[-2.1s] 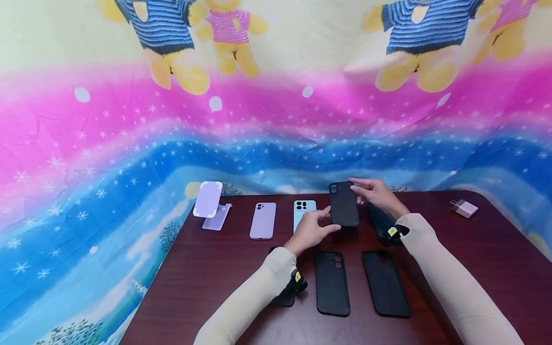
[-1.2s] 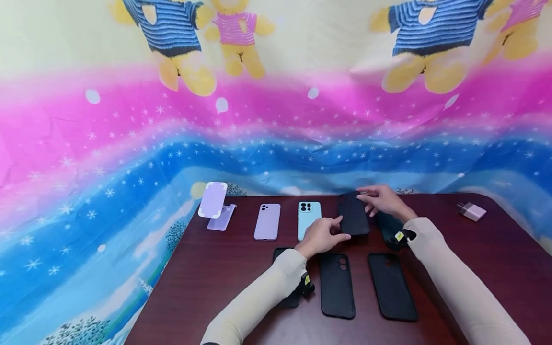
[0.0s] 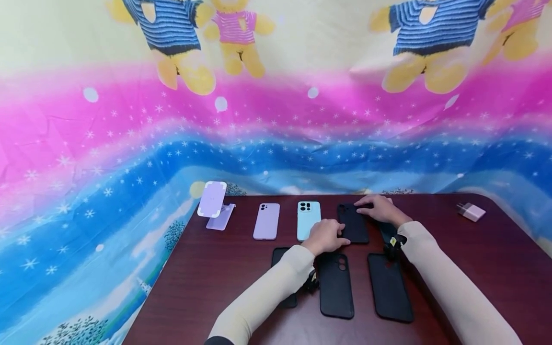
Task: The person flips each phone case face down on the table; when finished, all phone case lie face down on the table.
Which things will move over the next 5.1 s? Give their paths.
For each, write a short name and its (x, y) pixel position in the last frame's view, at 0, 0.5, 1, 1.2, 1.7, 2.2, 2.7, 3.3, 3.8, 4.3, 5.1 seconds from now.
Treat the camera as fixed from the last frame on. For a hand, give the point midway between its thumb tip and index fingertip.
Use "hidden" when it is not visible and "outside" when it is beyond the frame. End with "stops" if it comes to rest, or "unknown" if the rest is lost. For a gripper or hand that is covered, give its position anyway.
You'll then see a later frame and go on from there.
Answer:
dark green phone case: (388, 229) (388, 229) (388, 229) (388, 229) (388, 229) (388, 229) (394, 223) (394, 221) (390, 206) (378, 199) (357, 194)
left hand: (352, 235) (366, 226) (393, 228) (398, 230) (403, 241) (403, 241) (398, 246) (399, 241) (391, 230) (376, 223) (357, 213)
right hand: (359, 208) (377, 201) (401, 206) (405, 207) (402, 211) (401, 210) (401, 211) (403, 215) (402, 198) (393, 188) (375, 179)

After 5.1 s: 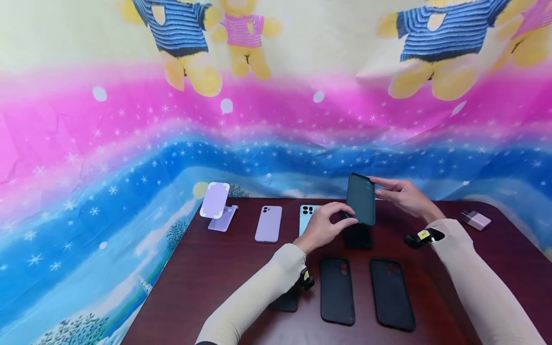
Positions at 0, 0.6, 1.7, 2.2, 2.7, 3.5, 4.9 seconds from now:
left hand: (360, 218) (354, 220) (357, 219) (358, 216) (358, 220) (358, 215) (350, 210)
right hand: (379, 184) (377, 187) (378, 182) (377, 177) (372, 176) (369, 180) (369, 179)

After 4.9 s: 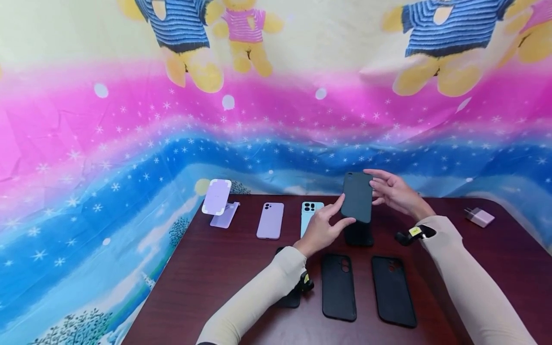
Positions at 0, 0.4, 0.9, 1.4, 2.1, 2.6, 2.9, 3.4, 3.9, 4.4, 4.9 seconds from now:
dark green phone case: (357, 197) (356, 197) (358, 199) (361, 201) (370, 206) (390, 213) (396, 220) (398, 227) stops
left hand: (352, 208) (353, 210) (355, 211) (359, 217) (371, 224) (392, 231) (399, 235) (405, 242) (400, 240) (398, 242) (388, 236)
right hand: (372, 176) (371, 177) (373, 179) (373, 183) (380, 186) (399, 193) (404, 201) (403, 208) (402, 210) (401, 212) (397, 207)

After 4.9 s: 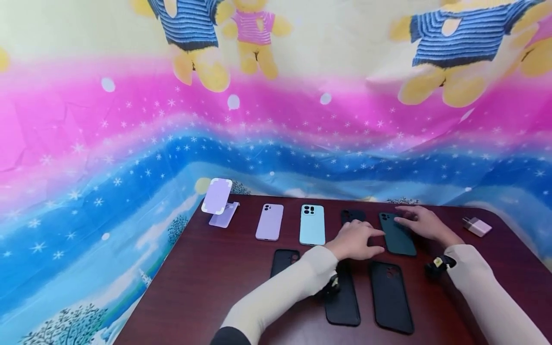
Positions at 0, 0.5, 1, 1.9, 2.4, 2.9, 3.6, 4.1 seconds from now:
black phone case: (285, 265) (285, 265) (285, 265) (285, 265) (288, 277) (287, 274) (285, 257) (283, 252)
left hand: (388, 242) (326, 229) (277, 257) (278, 298) (276, 309) (277, 299) (275, 275) (275, 274)
right hand: (397, 214) (347, 218) (307, 250) (298, 255) (299, 258) (299, 255) (298, 235) (297, 231)

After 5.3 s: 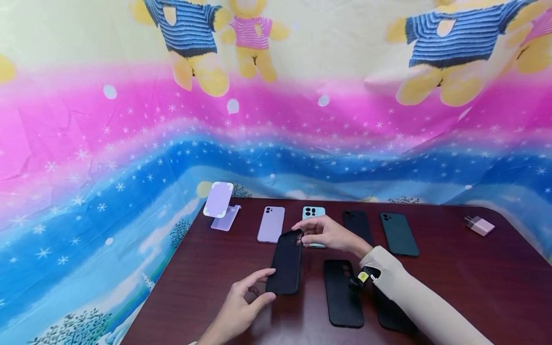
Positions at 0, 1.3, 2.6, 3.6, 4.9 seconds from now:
black phone case: (285, 263) (288, 258) (282, 259) (283, 261) (289, 275)
right hand: (300, 235) (295, 234) (296, 234) (295, 237) (301, 255)

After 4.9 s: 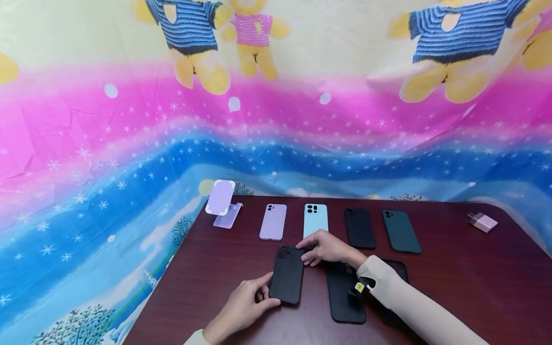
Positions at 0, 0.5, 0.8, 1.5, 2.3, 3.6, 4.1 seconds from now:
black phone case: (346, 290) (346, 290) (346, 290) (346, 290) (346, 290) (342, 255) (336, 242)
left hand: (281, 287) (281, 291) (280, 290) (317, 267) (344, 305) (338, 270) (329, 253)
right hand: (301, 254) (302, 256) (302, 254) (358, 247) (353, 263) (359, 234) (355, 221)

